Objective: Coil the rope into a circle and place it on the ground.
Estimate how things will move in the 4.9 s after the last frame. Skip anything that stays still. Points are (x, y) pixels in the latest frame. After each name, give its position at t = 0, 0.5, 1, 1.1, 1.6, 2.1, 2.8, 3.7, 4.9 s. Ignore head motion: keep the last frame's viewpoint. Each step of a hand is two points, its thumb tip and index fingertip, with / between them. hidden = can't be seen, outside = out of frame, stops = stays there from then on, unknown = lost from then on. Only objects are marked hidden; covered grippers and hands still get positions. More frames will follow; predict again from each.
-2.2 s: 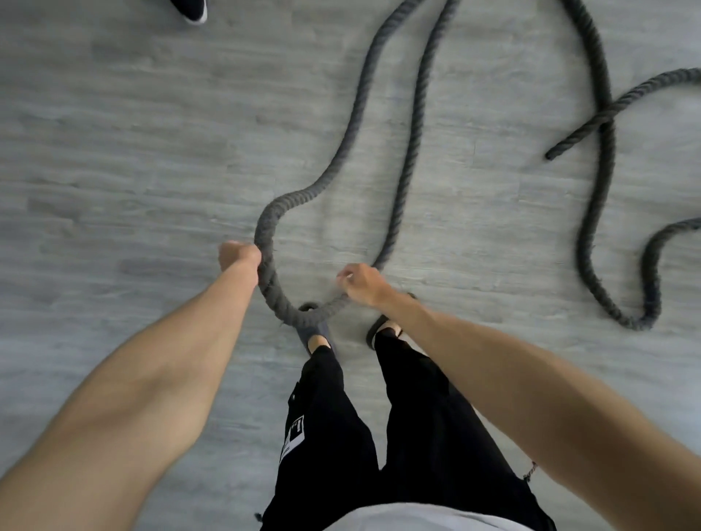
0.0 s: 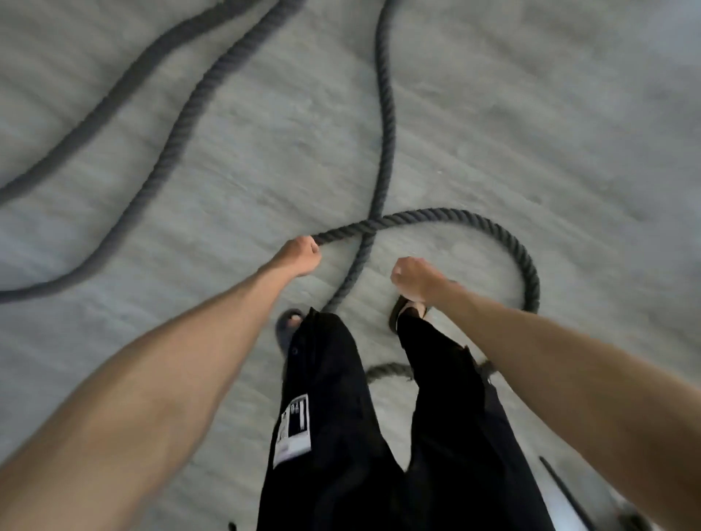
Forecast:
thick dark gray twisted rope: (422, 216) (376, 225) (406, 207) (417, 186) (460, 168) (450, 161) (443, 152) (431, 180) (437, 186)
left hand: (317, 254)/(318, 260) (327, 248)/(318, 235) (351, 231)/(336, 233) (368, 217)/(356, 226) (414, 200)/(413, 206) (411, 195)/(401, 211) (439, 192)/(428, 189) (416, 174)/(430, 155) (434, 184)/(433, 151)
right hand: (398, 270)/(398, 275) (386, 249)/(385, 253) (411, 247)/(408, 253) (414, 244)/(410, 248) (431, 212)/(428, 222) (438, 202)/(440, 205) (436, 177)/(452, 178) (427, 179)/(432, 161) (446, 189)/(461, 173)

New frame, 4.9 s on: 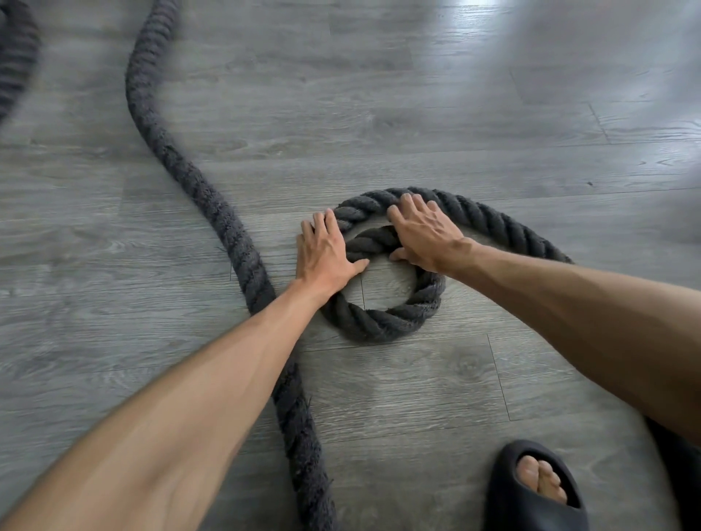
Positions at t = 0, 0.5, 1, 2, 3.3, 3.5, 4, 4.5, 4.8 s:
thick dark gray twisted rope: (378, 263) (371, 258) (388, 267) (394, 293) (416, 381) (431, 396) (440, 417) (450, 457) (461, 460)
left hand: (370, 262)/(327, 212) (360, 252)/(330, 209) (380, 250)/(353, 195) (384, 258)/(364, 219) (434, 341)/(435, 292) (440, 348)/(431, 295) (442, 375)/(465, 303) (468, 399)/(470, 340) (463, 411)/(490, 337)
right hand: (395, 257)/(400, 216) (395, 252)/(420, 174) (393, 240)/(392, 197) (405, 260)/(405, 209) (478, 363)/(538, 344) (505, 396)/(572, 407) (521, 425)/(559, 395) (536, 476)/(608, 488) (555, 497)/(607, 508)

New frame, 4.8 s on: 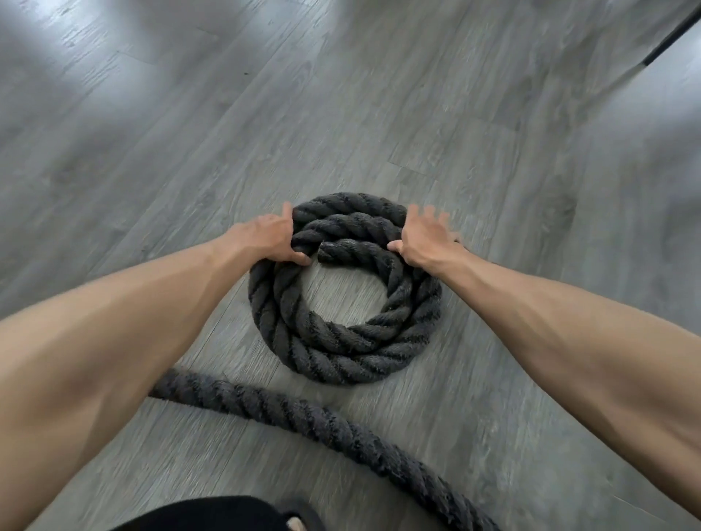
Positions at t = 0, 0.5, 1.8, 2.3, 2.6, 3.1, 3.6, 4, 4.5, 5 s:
thick dark gray twisted rope: (345, 288) (387, 303) (414, 332) (417, 318) (416, 317) (445, 342) (455, 334) (468, 359) (468, 357) (459, 358)
left hand: (312, 265)/(283, 214) (380, 284)/(370, 204) (427, 291)/(413, 215) (410, 273)/(359, 220) (416, 279)/(384, 206) (443, 296)/(422, 220) (440, 292)/(407, 222) (478, 309)/(481, 234) (450, 288)/(427, 222) (485, 306)/(495, 226)
right hand: (391, 243)/(414, 218) (392, 236)/(387, 202) (429, 279)/(427, 215) (464, 274)/(510, 238) (462, 289)/(493, 240) (471, 283)/(503, 232) (506, 315)/(549, 246) (494, 311)/(517, 236) (514, 311)/(571, 267) (497, 312)/(534, 244)

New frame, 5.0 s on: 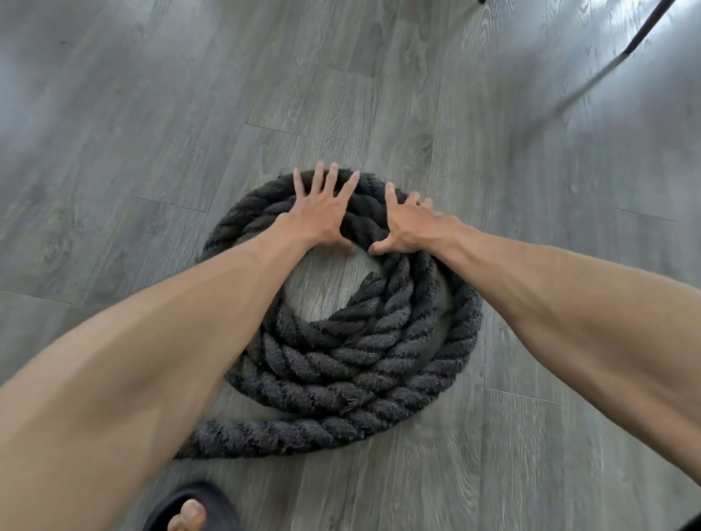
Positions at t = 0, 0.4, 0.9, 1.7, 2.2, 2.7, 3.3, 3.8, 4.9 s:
thick dark gray twisted rope: (343, 304) (333, 302) (319, 296) (314, 294) (318, 255) (325, 281) (261, 308) (213, 355) (20, 435)
left hand: (357, 250)/(352, 171) (347, 238)/(322, 171) (263, 246)/(216, 218) (303, 480)/(285, 441) (239, 409)/(203, 374) (202, 298)/(172, 288) (198, 292)/(115, 248) (142, 341)/(40, 325) outside
right hand: (367, 253)/(392, 182) (359, 249)/(410, 192) (361, 249)/(423, 209) (361, 260)/(426, 217) (370, 245)/(441, 219) (363, 256)/(409, 200) (278, 259)/(295, 190) (211, 315)/(274, 232) (3, 405)/outside

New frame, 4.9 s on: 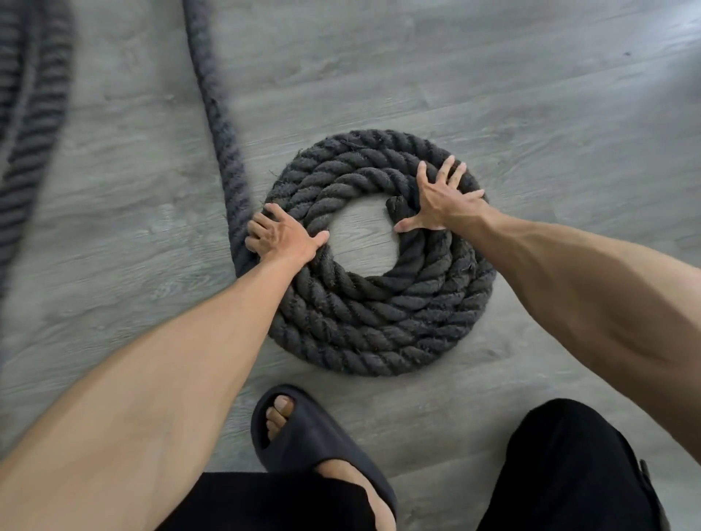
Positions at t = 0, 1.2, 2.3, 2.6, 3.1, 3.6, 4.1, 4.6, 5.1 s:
thick dark gray twisted rope: (370, 252) (346, 212) (319, 115) (310, 109) (281, 46) (274, 10) (277, 2) outside outside
left hand: (327, 233)/(264, 209) (313, 179)/(271, 119) (273, 101)/(211, 54) (262, 86)/(212, 33) (247, 52)/(178, 32) outside outside outside outside
right hand: (389, 235)/(418, 166) (370, 206)/(429, 168) (332, 115)/(369, 78) (330, 95)/(356, 52) (311, 32)/outside outside outside outside outside

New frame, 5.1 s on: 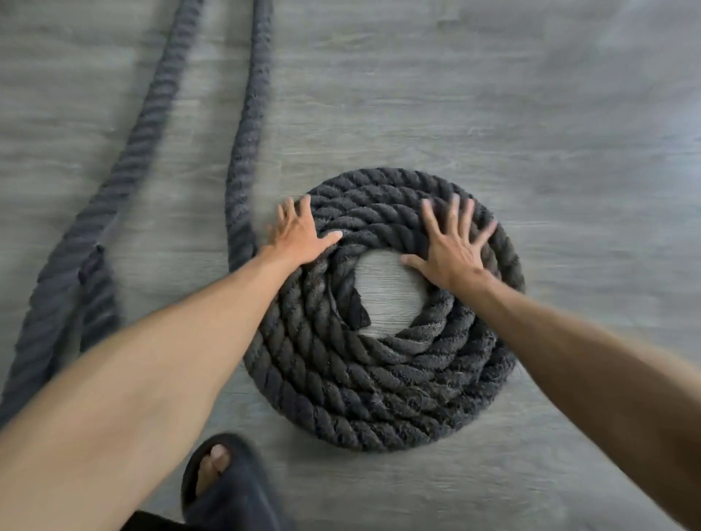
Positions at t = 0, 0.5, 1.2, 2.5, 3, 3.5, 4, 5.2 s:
thick dark gray twisted rope: (383, 309) (371, 280) (362, 179) (380, 89) (368, 68) (382, 15) outside outside
left hand: (343, 233)/(307, 198) (331, 213)/(301, 165) (300, 157)/(247, 146) (344, 65)/(289, 39) (339, 39)/(292, 9) outside/(288, 2) outside outside
right hand: (401, 260)/(429, 205) (402, 243)/(431, 198) (363, 135)/(351, 89) (390, 57)/(393, 12) (401, 49)/(436, 32) outside outside outside

